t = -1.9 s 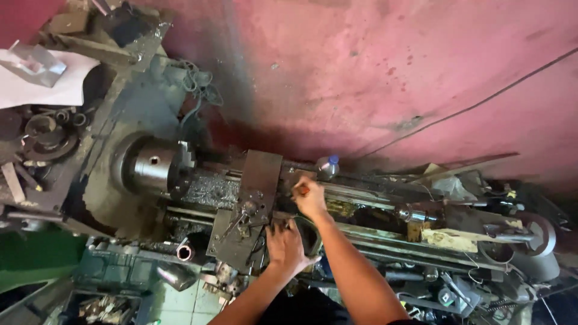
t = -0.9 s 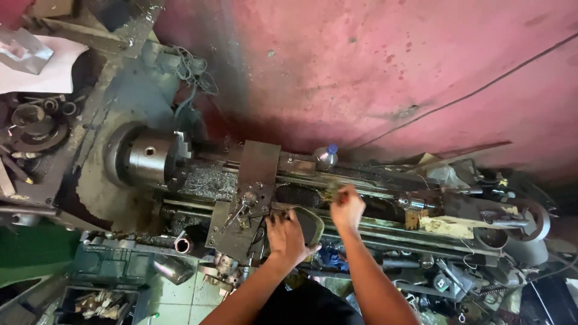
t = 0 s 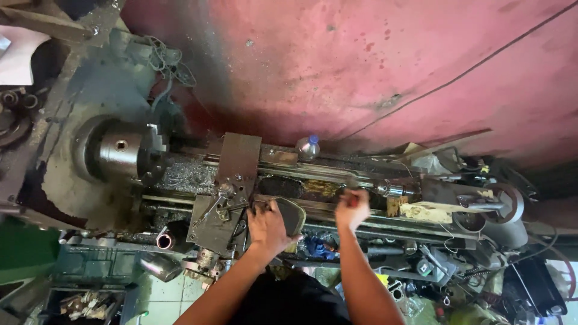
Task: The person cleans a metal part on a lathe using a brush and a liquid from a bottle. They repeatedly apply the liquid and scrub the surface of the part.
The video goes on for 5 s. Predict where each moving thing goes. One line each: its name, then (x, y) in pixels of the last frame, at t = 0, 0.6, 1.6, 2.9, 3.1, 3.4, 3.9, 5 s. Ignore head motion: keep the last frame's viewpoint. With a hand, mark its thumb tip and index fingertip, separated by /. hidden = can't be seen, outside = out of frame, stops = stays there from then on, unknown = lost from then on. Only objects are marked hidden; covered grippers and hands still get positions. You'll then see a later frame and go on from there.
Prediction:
small paintbrush with orange handle: (349, 198) (379, 205) (321, 191) (393, 168) (389, 171) (373, 167) (352, 164) (326, 164)
left hand: (304, 241)/(271, 201) (304, 243)/(270, 201) (307, 240)/(267, 193) (306, 241)/(267, 196) (309, 234)/(270, 200) (309, 231)/(270, 200) (310, 234)/(267, 203) (305, 240)/(272, 201)
right hand: (348, 200)/(353, 194) (379, 202)/(378, 202) (317, 190)/(316, 189) (392, 171)/(393, 169) (387, 165)/(396, 158) (375, 165)/(371, 164) (357, 166)/(361, 162) (328, 170)/(324, 167)

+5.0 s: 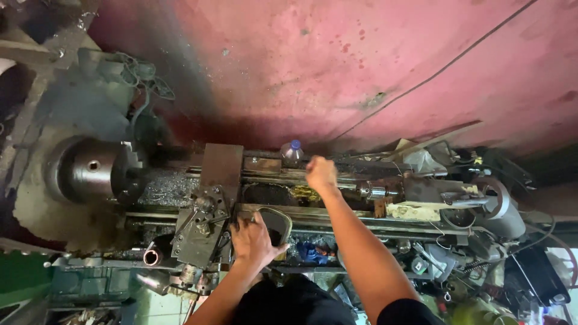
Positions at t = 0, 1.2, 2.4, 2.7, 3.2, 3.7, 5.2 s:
small paintbrush with orange handle: (309, 168) (307, 185) (280, 233) (298, 210) (301, 187) (306, 197) (294, 168)
right hand: (312, 174)/(308, 171) (310, 183)/(307, 184) (274, 232)/(275, 234) (296, 209)/(297, 216) (298, 188)/(301, 186) (308, 197)/(307, 196) (295, 166)/(294, 166)

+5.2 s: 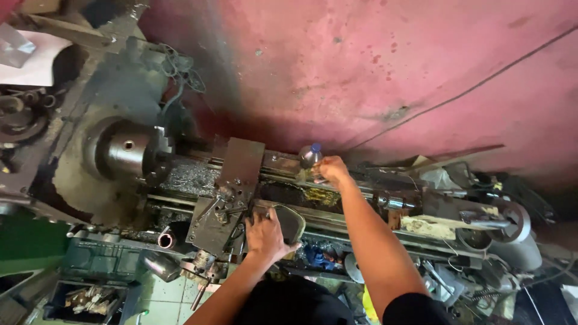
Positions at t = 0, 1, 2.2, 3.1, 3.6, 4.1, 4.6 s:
small paintbrush with orange handle: (312, 171) (346, 178) (310, 170) (313, 174) (290, 176) (277, 177) (285, 167)
right hand: (314, 169)/(313, 169) (347, 169)/(347, 168) (305, 172)/(306, 171) (314, 178)/(312, 175) (290, 179)/(290, 179) (276, 181)/(276, 179) (291, 176)/(288, 176)

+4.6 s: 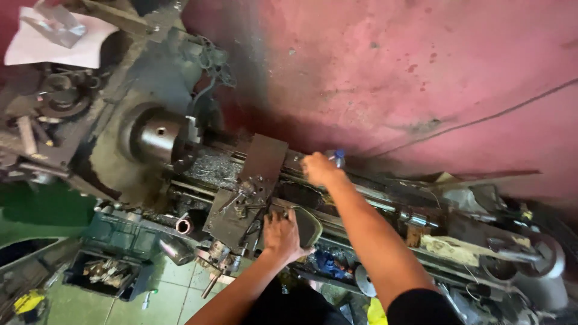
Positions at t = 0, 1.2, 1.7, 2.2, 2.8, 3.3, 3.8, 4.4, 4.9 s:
small paintbrush with orange handle: (305, 169) (287, 171) (307, 173) (335, 175) (340, 182) (343, 202) (315, 230) (340, 191) (337, 185)
left hand: (314, 256)/(289, 212) (317, 253)/(289, 206) (318, 254)/(290, 207) (313, 257)/(288, 212) (312, 254)/(288, 211) (308, 254)/(284, 210) (307, 254)/(287, 210) (296, 256)/(283, 209) (296, 257)/(280, 214)
right hand: (310, 178)/(307, 177) (302, 174)/(290, 176) (312, 181)/(309, 179) (335, 189)/(335, 183) (334, 186)/(333, 181) (341, 199)/(348, 205) (310, 228)/(315, 230) (339, 187)/(342, 191) (330, 184)/(335, 183)

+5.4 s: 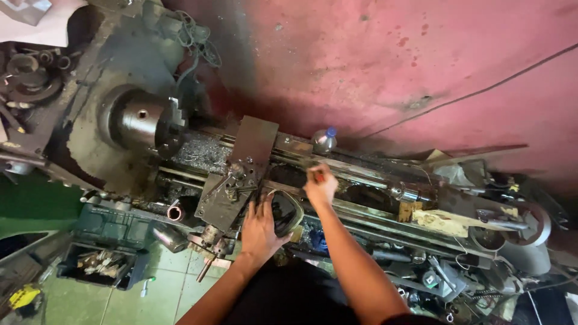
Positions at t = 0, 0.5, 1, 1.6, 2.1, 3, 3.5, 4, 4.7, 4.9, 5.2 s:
small paintbrush with orange handle: (315, 173) (342, 185) (340, 174) (352, 171) (353, 184) (346, 159) (314, 153) (367, 164) (333, 151) (339, 157) (338, 158)
right hand: (312, 170)/(312, 170) (344, 183)/(343, 180) (336, 176)/(339, 174) (349, 171)/(351, 172) (350, 185)/(351, 187) (348, 164)/(345, 158) (312, 159)/(309, 156) (370, 165)/(373, 166) (326, 151)/(335, 150) (339, 157)/(340, 158) (333, 156)/(338, 159)

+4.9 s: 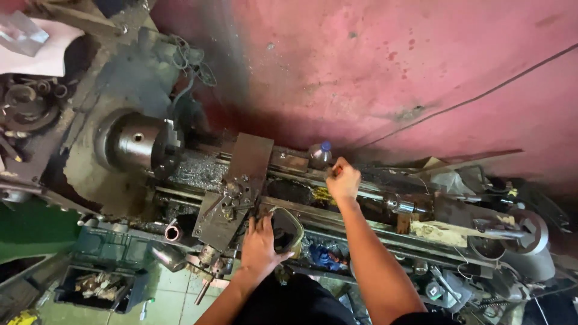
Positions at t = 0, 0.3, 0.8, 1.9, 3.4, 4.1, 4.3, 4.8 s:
small paintbrush with orange handle: (332, 172) (332, 173) (333, 178) (347, 170) (322, 175) (346, 175) (342, 176) (371, 175)
right hand: (333, 171)/(334, 172) (326, 171)/(331, 174) (334, 178)/(333, 179) (347, 172)/(346, 171) (329, 174)/(327, 179) (348, 176)/(349, 168) (349, 172)/(348, 173) (374, 179)/(377, 176)

